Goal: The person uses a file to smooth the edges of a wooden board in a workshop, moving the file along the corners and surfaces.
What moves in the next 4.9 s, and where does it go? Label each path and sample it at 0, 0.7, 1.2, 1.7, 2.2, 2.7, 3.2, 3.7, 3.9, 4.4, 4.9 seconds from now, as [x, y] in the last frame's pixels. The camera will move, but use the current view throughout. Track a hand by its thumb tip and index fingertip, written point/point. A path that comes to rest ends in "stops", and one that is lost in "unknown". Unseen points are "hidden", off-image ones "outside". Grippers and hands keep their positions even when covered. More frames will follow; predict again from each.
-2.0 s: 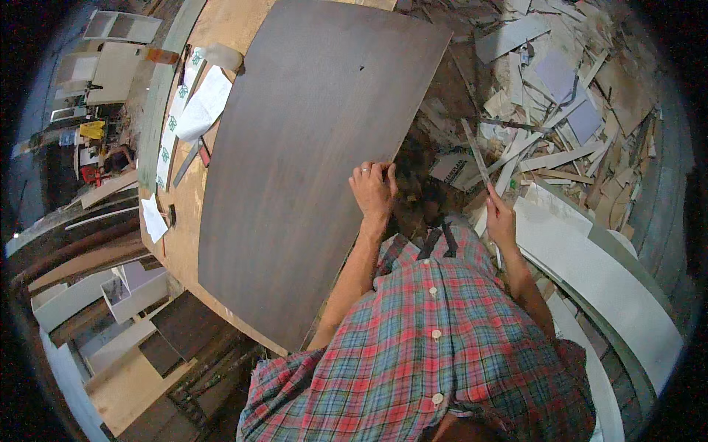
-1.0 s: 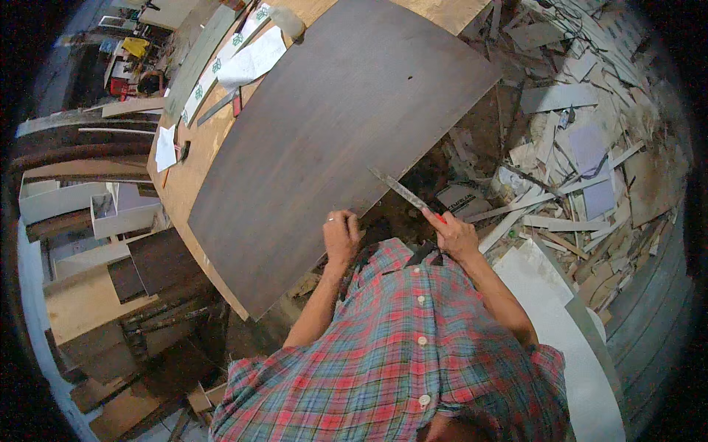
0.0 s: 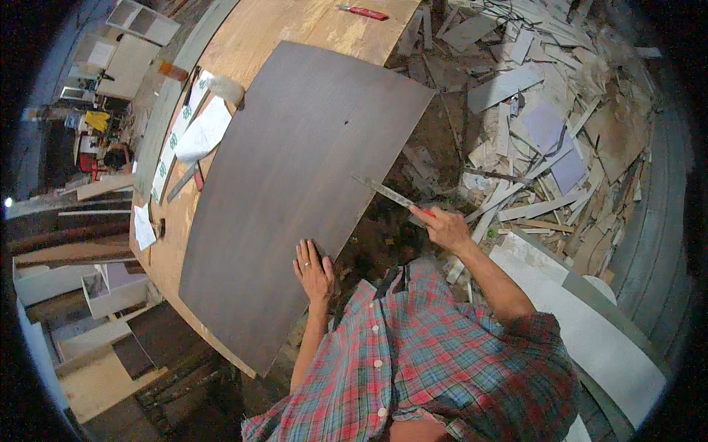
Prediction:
dark brown wooden board: [285, 193] [285, 193] [285, 193] [296, 192] [303, 188] [295, 212] [268, 238] [248, 266] [246, 269] [244, 311] [244, 311]
metal file with red handle: [398, 199] [465, 205] [449, 200] [429, 195] [428, 161] [421, 175] [352, 225] [282, 276] [258, 307] [268, 322] [260, 337]
left hand: [326, 257]/[308, 241] [403, 191]/[394, 165] [290, 311]/[274, 307] [274, 361]/[282, 359] [271, 352]/[282, 350] [269, 367]/[279, 365] [268, 364]/[279, 363] [276, 351]/[285, 349] [277, 351]/[286, 345] [259, 368]/[262, 367] [211, 344]/[209, 337]
right hand: [435, 206]/[419, 192] [476, 208]/[477, 202] [484, 178]/[485, 178] [427, 195]/[428, 197] [414, 162]/[421, 168] [408, 176]/[411, 179] [363, 207]/[369, 214] [279, 282]/[285, 281] [259, 315]/[265, 315] [266, 328]/[270, 328] [259, 345]/[262, 335]

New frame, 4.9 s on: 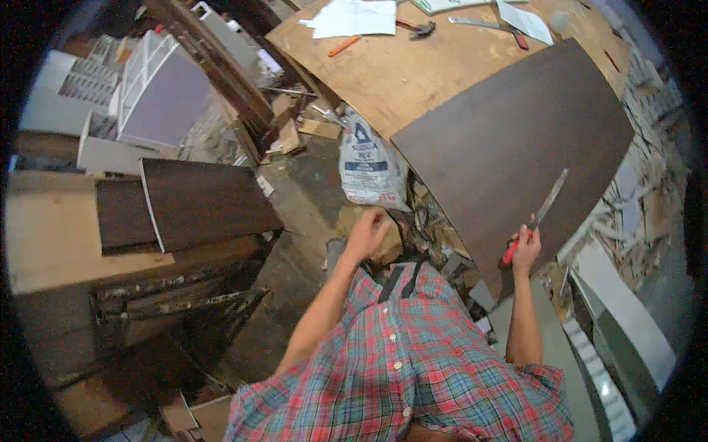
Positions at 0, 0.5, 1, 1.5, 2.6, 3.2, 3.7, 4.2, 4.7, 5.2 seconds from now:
metal file with red handle: [540, 214] [438, 241] [471, 235] [446, 242] [487, 255] [465, 275] [486, 271] [461, 280] [495, 291] [492, 295]
left hand: [387, 224]/[382, 212] [418, 164]/[417, 147] [446, 158]/[464, 141] [444, 154]/[462, 139] [442, 148]/[461, 135] [443, 147]/[462, 135] [442, 143]/[460, 131] [437, 137]/[454, 125] stops
right hand: [524, 228]/[529, 216] [417, 272]/[431, 256] [441, 262]/[455, 246] [411, 272]/[426, 256] [453, 279]/[471, 270] [423, 297]/[438, 286] [454, 302]/[469, 287] [440, 313]/[454, 298] [462, 319]/[480, 308] [458, 324]/[473, 312]

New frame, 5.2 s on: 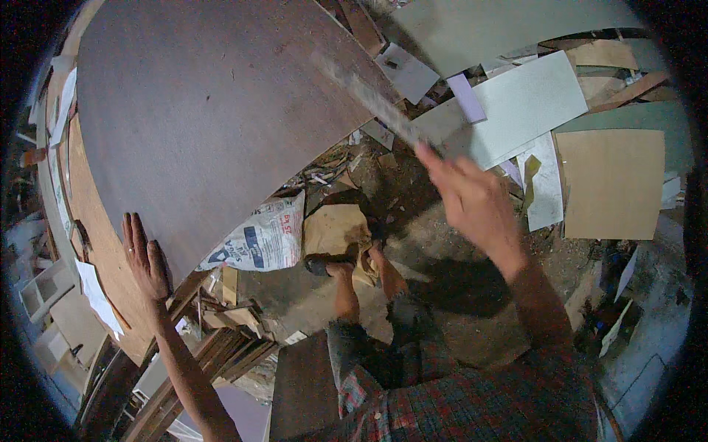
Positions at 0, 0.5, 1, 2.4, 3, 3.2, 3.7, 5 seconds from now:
metal file with red handle: [387, 113] [388, 94] [345, 119] [288, 235] [229, 239] [216, 247] [204, 245] [197, 270]
left hand: [149, 241]/[134, 214] [149, 240]/[135, 213] [163, 243]/[140, 218] [141, 166]/[135, 125] stops
right hand: [444, 184]/[421, 156] [446, 164]/[427, 132] [395, 198]/[374, 157] [289, 303]/[296, 272] [250, 300]/[250, 270] [236, 308]/[239, 282] [225, 302]/[225, 276] [213, 324]/[215, 304]

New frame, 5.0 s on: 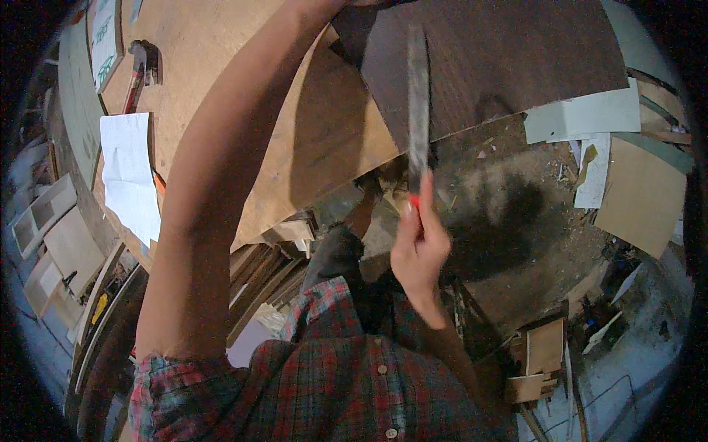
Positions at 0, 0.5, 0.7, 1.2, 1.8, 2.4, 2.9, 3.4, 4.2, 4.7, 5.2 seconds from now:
metal file with red handle: [418, 127] [447, 125] [486, 163] [398, 128] [436, 152] [518, 115] [531, 207] [557, 180] [586, 143] [610, 77] [580, 24]
right hand: [420, 209]/[438, 177] [428, 208]/[454, 177] [452, 237]/[475, 210] [406, 217]/[426, 181] [433, 217]/[446, 184] [510, 180]/[518, 154] [510, 234]/[520, 225] [504, 267]/[501, 268] [582, 170]/[575, 161] [610, 101]/[605, 91] [584, 42]/[575, 31]

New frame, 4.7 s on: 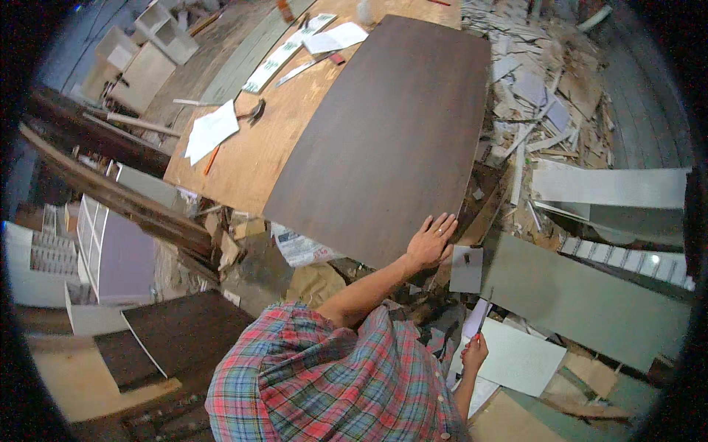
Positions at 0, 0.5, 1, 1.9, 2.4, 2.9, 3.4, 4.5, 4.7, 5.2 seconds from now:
dark brown wooden board: [387, 127] [387, 127] [387, 127] [394, 140] [403, 131] [405, 124] [387, 125] [397, 126] [402, 120] [402, 109]
metal file with red handle: [483, 318] [479, 266] [536, 237] [249, 176] stops
left hand: [451, 249]/[455, 223] [451, 223]/[447, 201] [447, 228]/[445, 201] [257, 190]/[254, 193] [294, 171]/[286, 171] [297, 171]/[284, 166] [324, 227]/[307, 217] [320, 171]/[300, 166] [318, 131]/[300, 131] [311, 111]/[302, 128]
right hand: [474, 337]/[479, 331] [481, 284]/[482, 274] [532, 256]/[529, 253] [462, 231]/[470, 220] [455, 229]/[454, 233] [447, 224]/[448, 229] [428, 228]/[427, 237] [474, 122]/[471, 141] [473, 124]/[469, 145] [470, 132]/[468, 156]

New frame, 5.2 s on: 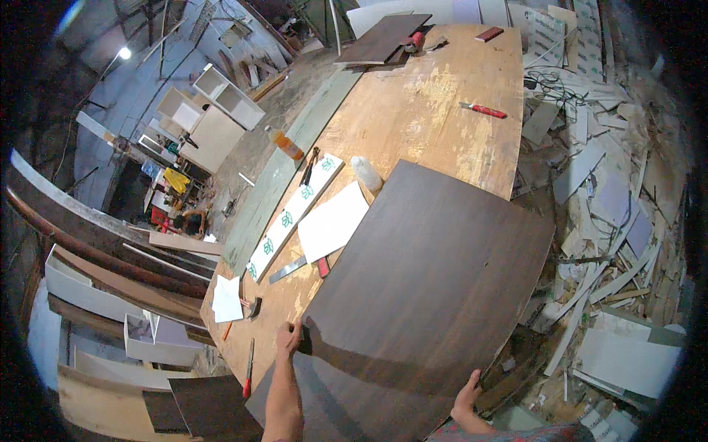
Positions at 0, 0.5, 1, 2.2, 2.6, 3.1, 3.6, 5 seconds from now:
dark brown wooden board: [415, 309] [383, 332] outside [262, 440] outside [353, 434] [350, 429] [406, 409]
left hand: [301, 320]/[296, 330] [276, 340]/[265, 344] outside outside outside outside outside outside
right hand: [477, 369]/[475, 378] [482, 362]/[473, 363] [464, 397]/[467, 376] [241, 431]/[243, 394] [264, 405]/[274, 375] [292, 378]/[308, 359] [298, 372]/[312, 360] [533, 306]/[534, 310]

